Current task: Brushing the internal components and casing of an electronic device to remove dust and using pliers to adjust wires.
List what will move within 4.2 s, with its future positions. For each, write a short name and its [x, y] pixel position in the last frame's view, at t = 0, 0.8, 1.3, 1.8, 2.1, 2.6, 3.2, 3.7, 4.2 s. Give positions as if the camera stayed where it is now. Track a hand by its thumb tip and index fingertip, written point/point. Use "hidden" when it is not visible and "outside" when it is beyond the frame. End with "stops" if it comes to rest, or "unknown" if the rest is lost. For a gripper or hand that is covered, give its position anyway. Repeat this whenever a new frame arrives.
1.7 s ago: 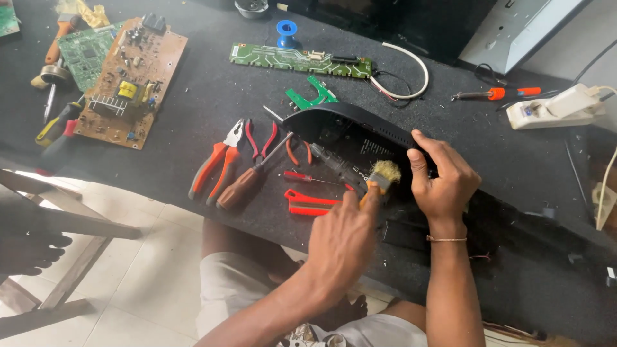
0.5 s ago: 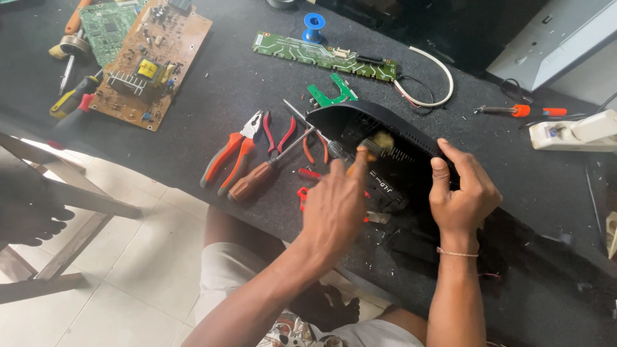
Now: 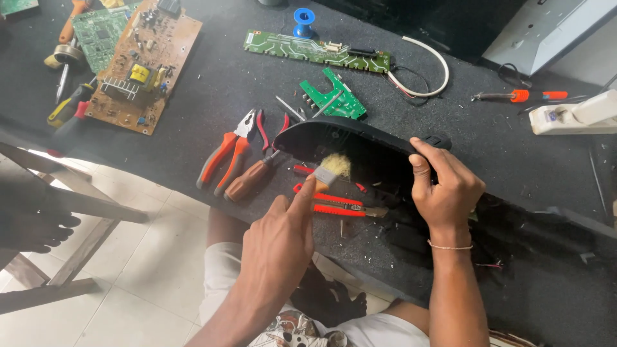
small paintbrush with orange handle: [324, 177] [274, 165] [300, 155] [288, 142] [337, 156] [327, 149] [316, 128] [305, 136] [306, 126]
left hand: [307, 214]/[311, 176] [267, 192]/[266, 173] [289, 188]/[287, 162] [281, 168]/[279, 150] [334, 184]/[325, 166] [322, 174]/[315, 169] [297, 153]/[302, 151] [279, 163]/[284, 163] [285, 156]/[294, 143]
right hand: [415, 153]/[412, 140] [414, 153]/[413, 141] [418, 153]/[419, 140] [417, 154]/[420, 140] [423, 154]/[426, 142] stops

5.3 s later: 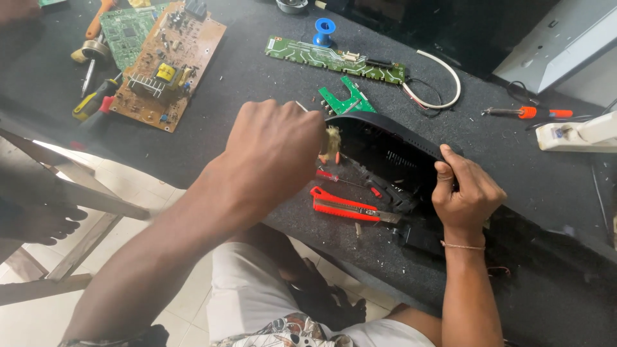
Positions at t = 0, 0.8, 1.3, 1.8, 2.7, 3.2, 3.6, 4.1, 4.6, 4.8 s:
small paintbrush with orange handle: [328, 141] [288, 157] [339, 130] [296, 142] [359, 173] [370, 176] [371, 163] [349, 151] [341, 149] [388, 173]
left hand: [291, 142]/[297, 157] [274, 176]/[280, 185] [311, 153]/[323, 130] [287, 165]/[268, 179] [350, 199]/[338, 182] [345, 211]/[354, 178] [340, 188]/[359, 162] [340, 176]/[344, 163] [325, 175]/[328, 169] [366, 208]/[378, 173]

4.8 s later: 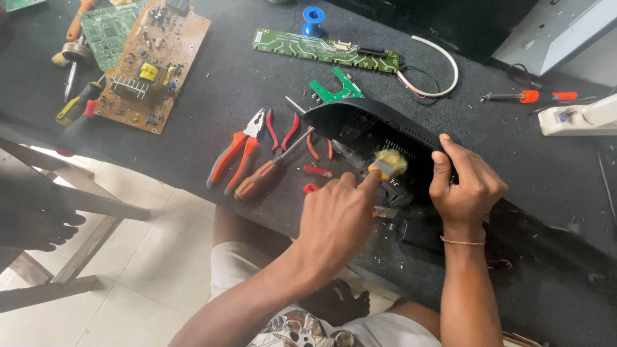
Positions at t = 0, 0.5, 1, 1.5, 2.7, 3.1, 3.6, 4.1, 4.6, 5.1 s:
small paintbrush with orange handle: [382, 170] [357, 164] [369, 168] [370, 173] [352, 158] [332, 175] [304, 161] [315, 132] [324, 132] [295, 124]
left hand: [360, 206]/[371, 169] [333, 195]/[348, 166] [344, 202]/[360, 171] [347, 210]/[363, 175] [325, 189]/[341, 157] [315, 206]/[322, 179] [293, 183]/[294, 168] [305, 160]/[304, 137] [314, 157]/[312, 137] [286, 156]/[283, 138]

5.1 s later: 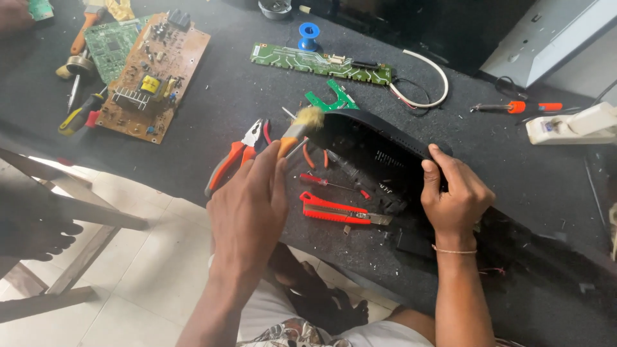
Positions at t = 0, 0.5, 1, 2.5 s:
small paintbrush with orange handle: [292, 135] [413, 152] [398, 139] [408, 293]
black plastic device casing: [385, 161] [380, 155] [402, 172] [404, 170]
left hand: [283, 165]/[280, 148] [386, 162]/[383, 154] [370, 149]/[369, 143] [390, 305]/[388, 292]
right hand: [425, 159]/[429, 149] [424, 162]/[439, 144] [429, 163]/[445, 143] [547, 222]/[512, 207]

